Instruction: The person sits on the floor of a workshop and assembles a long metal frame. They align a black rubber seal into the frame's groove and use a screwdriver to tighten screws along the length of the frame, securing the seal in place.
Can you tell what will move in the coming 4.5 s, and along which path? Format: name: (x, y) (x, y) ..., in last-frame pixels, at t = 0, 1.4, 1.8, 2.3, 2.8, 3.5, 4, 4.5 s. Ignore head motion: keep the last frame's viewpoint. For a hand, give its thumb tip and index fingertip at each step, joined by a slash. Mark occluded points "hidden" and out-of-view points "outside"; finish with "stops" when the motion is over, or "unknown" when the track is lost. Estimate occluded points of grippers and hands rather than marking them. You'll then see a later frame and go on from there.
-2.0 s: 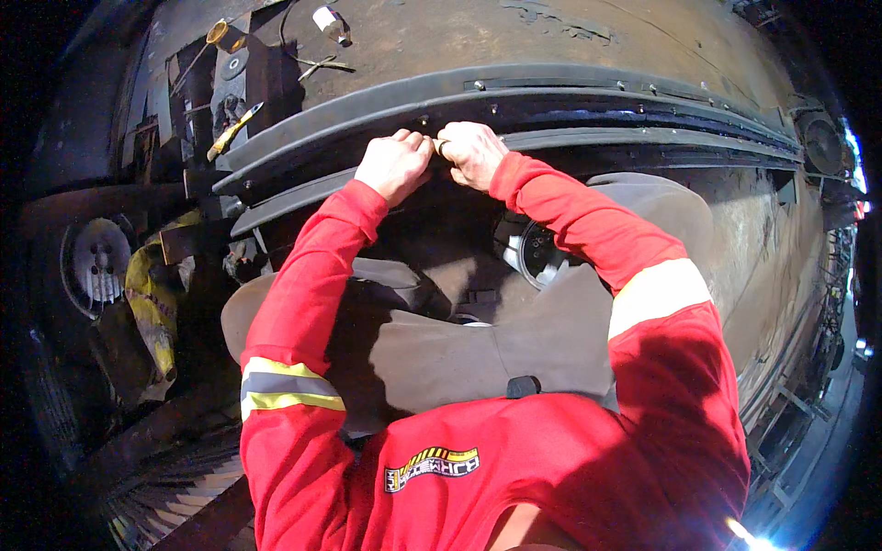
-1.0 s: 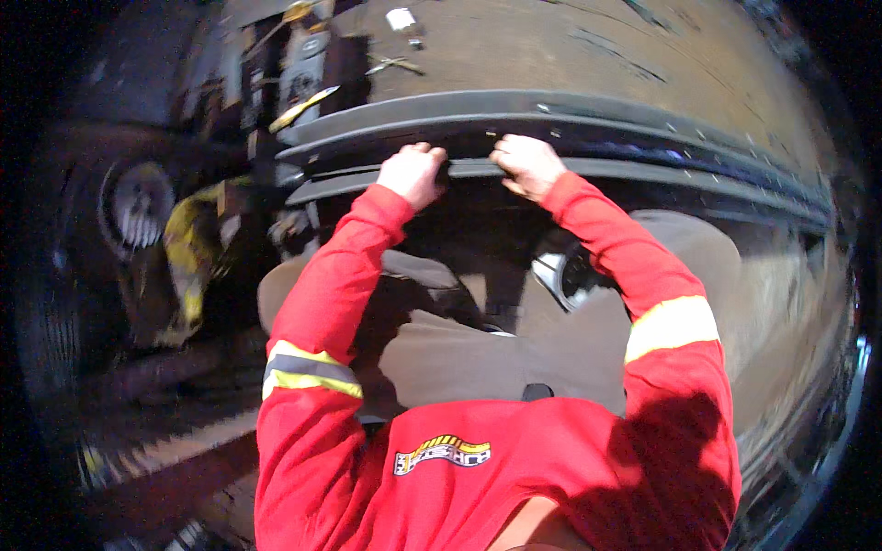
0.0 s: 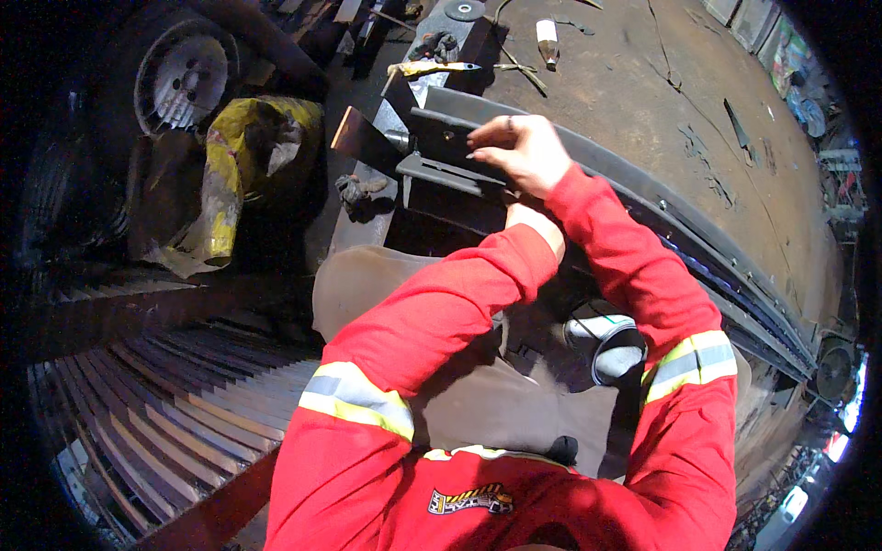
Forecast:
left hand: (557, 227)/(555, 206) (564, 266)/(555, 263) (566, 272)/(558, 268) (563, 279)/(559, 272) (557, 295)/(555, 285) (562, 297)/(563, 286) (575, 292)/(575, 282) (570, 298)/(570, 282)
right hand: (480, 155)/(473, 140) (443, 158)/(442, 151) (445, 157)/(440, 152) (439, 159)/(437, 153) (442, 171)/(439, 162) (455, 177)/(436, 167) (454, 193)/(439, 169) (458, 186)/(443, 158)

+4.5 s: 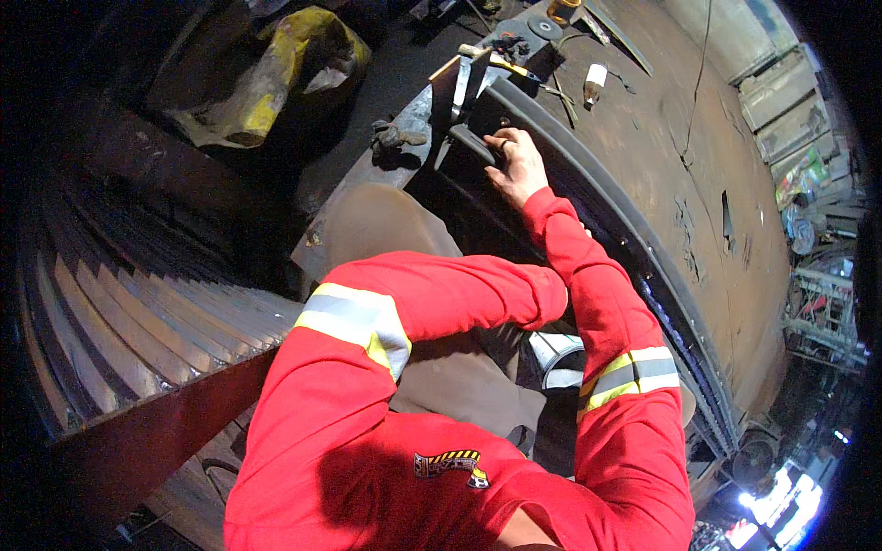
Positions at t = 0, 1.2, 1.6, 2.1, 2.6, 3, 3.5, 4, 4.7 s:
long dark metal frame rail: (616, 218) (638, 241) (638, 243) (630, 233) (626, 231) (626, 229) (616, 210) (624, 206) (612, 187)
left hand: (553, 301)/(555, 288) (551, 211)/(610, 191) (553, 210)/(611, 187) (575, 190)/(597, 167) (584, 199)/(587, 168) (613, 228)/(615, 197) (536, 140)/(511, 102) (545, 136)/(545, 107) (299, 409)/(297, 399)
right hand: (489, 169)/(486, 139) (620, 296)/(651, 246) (624, 290)/(653, 241) (637, 262)/(642, 222) (618, 234)/(622, 223) (616, 231)/(622, 221) (617, 228)/(617, 216) (630, 229)/(633, 222) (629, 214)/(630, 192)

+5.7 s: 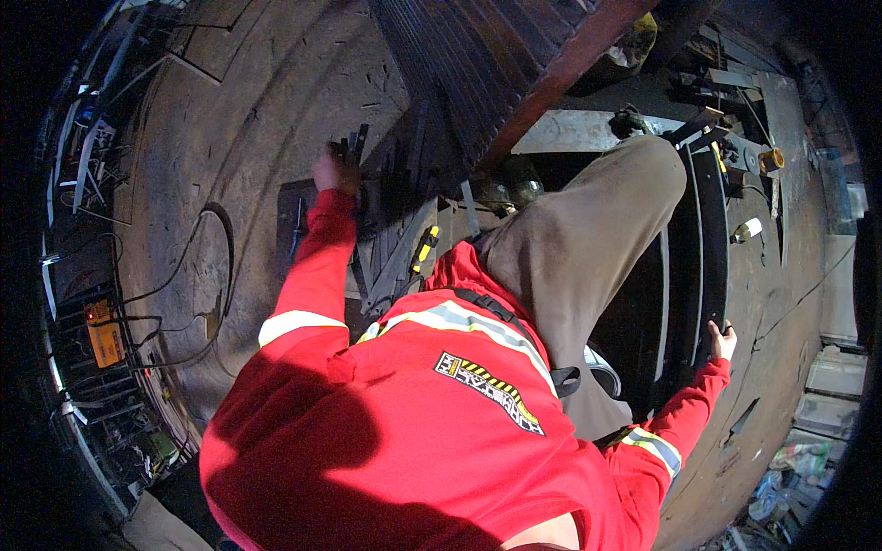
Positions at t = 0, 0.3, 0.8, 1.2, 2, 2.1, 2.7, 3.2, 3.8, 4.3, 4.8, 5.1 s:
long dark metal frame rail: (717, 296) (719, 303) (718, 300) (716, 372) stops
thin flat dark strip: (343, 172) (349, 154) (274, 142) (466, 120) (735, 270) (723, 259) (709, 250) (709, 250) (711, 250) (720, 264) (714, 283) (678, 252)
left hand: (351, 153)/(342, 149) (363, 140)/(349, 130) (238, 85)/(238, 77) unknown
right hand: (712, 322)/(715, 321) (713, 326)/(717, 323) (713, 324)/(717, 321) (743, 334)/(742, 336) (714, 349)/(715, 346) (713, 336)/(715, 334) (708, 324)/(710, 325) (708, 325)/(709, 327) (708, 327)/(712, 330) (716, 343)/(725, 343) (762, 345)/(766, 339) (768, 306)/(781, 290)

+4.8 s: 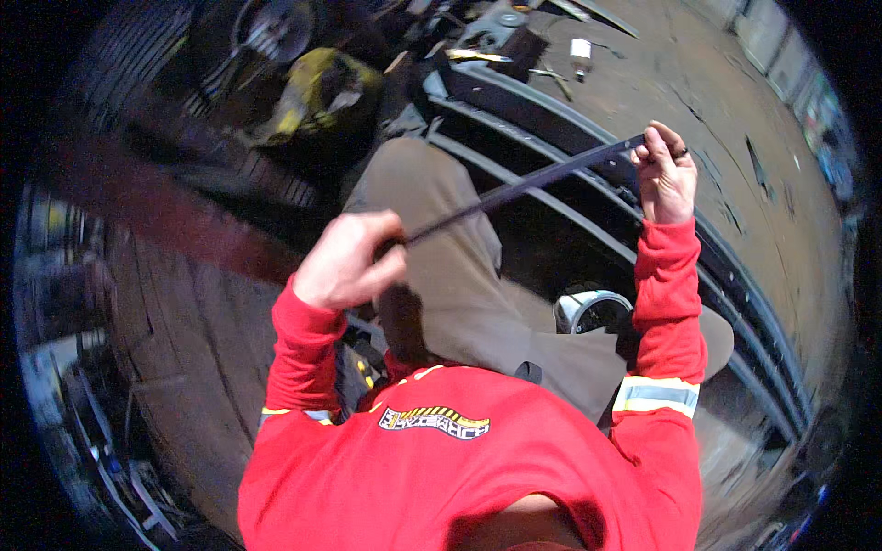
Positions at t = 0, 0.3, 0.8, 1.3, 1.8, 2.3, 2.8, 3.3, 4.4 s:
thin flat dark strip: (524, 185) (467, 211) (362, 223) (367, 223) (368, 221) (364, 225) (364, 225) (364, 225) hidden
thin flat dark strip: hidden hidden hidden hidden hidden hidden hidden (539, 87) (535, 128)
left hand: (399, 252)/(392, 242) (404, 324)/(397, 309) (382, 249)/(368, 228) (405, 245)/(387, 240) (405, 244)/(389, 248) (371, 325)/(378, 305) (375, 343)/(389, 318) unknown
right hand: (654, 136)/(652, 125) (596, 117)/(590, 87) (626, 139)/(623, 128) (619, 158)/(616, 150) (610, 160)/(607, 155) (612, 160)/(608, 155) (604, 163)/(600, 159) (602, 147)/(549, 140) (609, 169)/(614, 166)

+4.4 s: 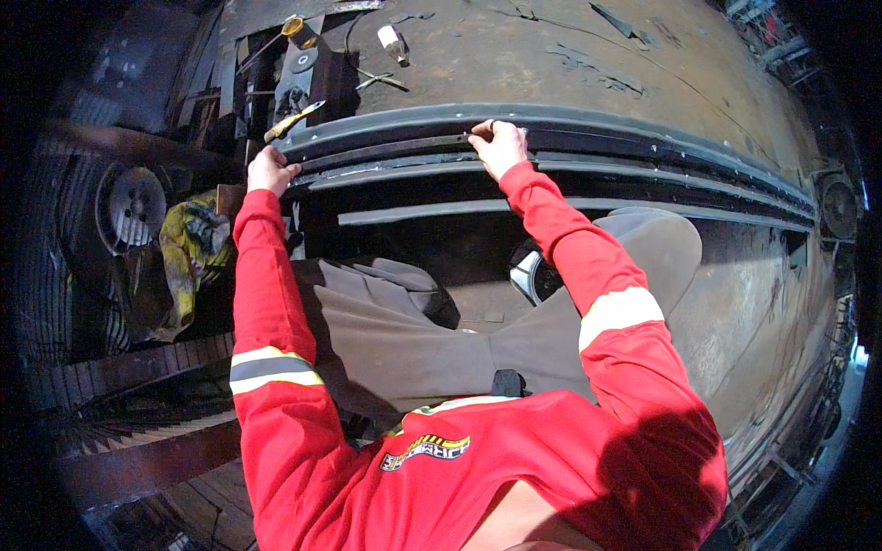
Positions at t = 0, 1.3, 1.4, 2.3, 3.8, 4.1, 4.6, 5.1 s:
thin flat dark strip: (383, 149) (386, 141) (386, 140) (391, 139) (390, 139) (380, 132) (374, 132) (366, 135)
left hand: (298, 167)/(279, 164) (293, 161)/(287, 155) (296, 159)/(291, 155) (304, 156)/(293, 155) (300, 154)/(292, 137) (291, 153)/(294, 131) (288, 151)/(291, 132) (275, 161)/(284, 133)
right hand: (473, 138)/(477, 131) (483, 132)/(488, 129) (484, 132)/(488, 129) (482, 134)/(486, 133) (486, 129)/(499, 107) (552, 199)/(560, 199) (555, 299)/(554, 286) (532, 275)/(531, 262)

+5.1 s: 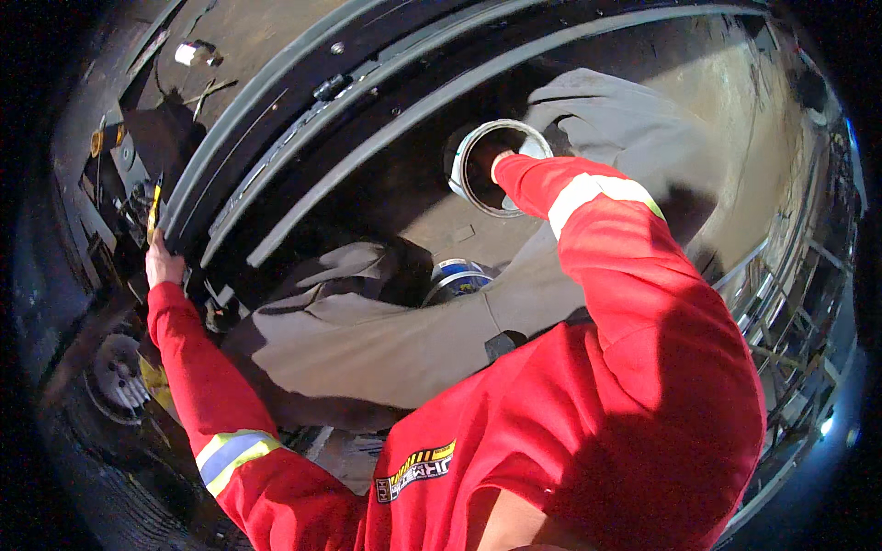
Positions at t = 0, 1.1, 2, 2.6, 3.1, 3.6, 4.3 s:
right hand: (476, 165)/(468, 151) (470, 179)/(467, 171) (488, 174)/(487, 168) stops

